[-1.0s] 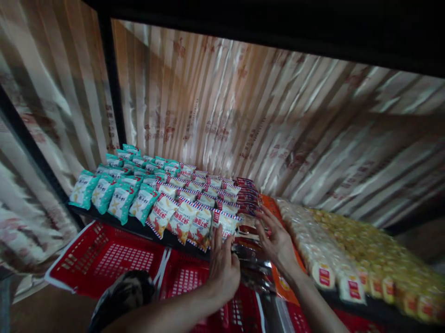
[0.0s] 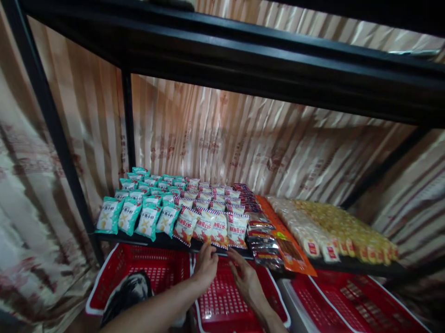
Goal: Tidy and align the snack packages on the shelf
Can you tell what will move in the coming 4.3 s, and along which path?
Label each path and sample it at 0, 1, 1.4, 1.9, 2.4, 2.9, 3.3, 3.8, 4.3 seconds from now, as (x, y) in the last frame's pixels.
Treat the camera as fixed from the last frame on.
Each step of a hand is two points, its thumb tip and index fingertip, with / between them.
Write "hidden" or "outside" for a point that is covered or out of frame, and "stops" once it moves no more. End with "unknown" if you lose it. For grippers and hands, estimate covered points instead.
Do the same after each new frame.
left hand: (213, 256)/(218, 252) (215, 253)/(222, 243) (230, 256)/(236, 242) (232, 250)/(240, 234) (235, 242)/(235, 230) (234, 239)/(235, 229) stops
right hand: (232, 262)/(226, 253) (226, 250)/(220, 240) (245, 237)/(237, 229) (234, 202)/(228, 198) (221, 191)/(217, 188) (221, 190)/(220, 190) (218, 189)/(218, 186) (217, 190)/(215, 189) (214, 188)/(212, 189)

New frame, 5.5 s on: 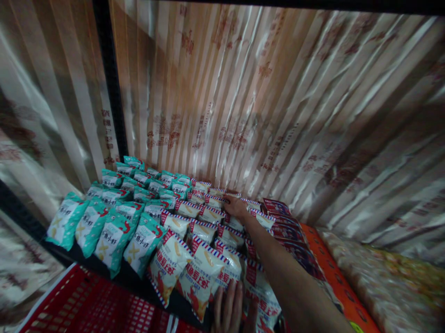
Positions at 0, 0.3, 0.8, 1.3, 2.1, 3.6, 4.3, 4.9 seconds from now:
left hand: (249, 317)/(254, 300) (248, 318)/(253, 298) (252, 320)/(254, 300) (251, 332)/(252, 303) outside/(199, 305) (190, 303)/(190, 274) (200, 298)/(193, 271) (198, 297)/(187, 268)
right hand: (226, 204)/(222, 199) (226, 203)/(221, 199) (227, 205)/(222, 200) (233, 206)/(227, 202) (251, 331)/(246, 297) (207, 315)/(200, 291) (175, 217)/(174, 219) (179, 217)/(179, 218)

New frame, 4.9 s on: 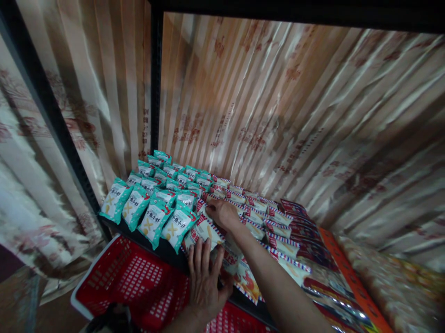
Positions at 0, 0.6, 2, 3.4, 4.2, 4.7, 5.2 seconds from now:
left hand: (229, 273)/(221, 249) (224, 271)/(219, 246) (217, 259)/(214, 238) unknown

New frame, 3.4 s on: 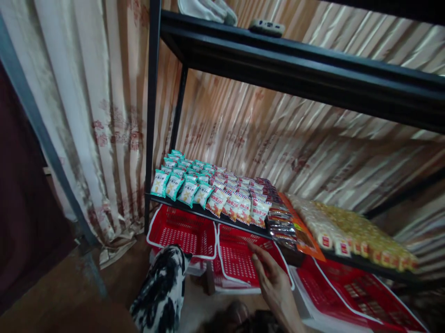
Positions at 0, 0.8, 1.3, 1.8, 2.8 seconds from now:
right hand: (254, 257)/(249, 248) (221, 257)/(218, 250) (203, 207)/(201, 199) (204, 200)/(202, 194) (195, 197)/(195, 188)

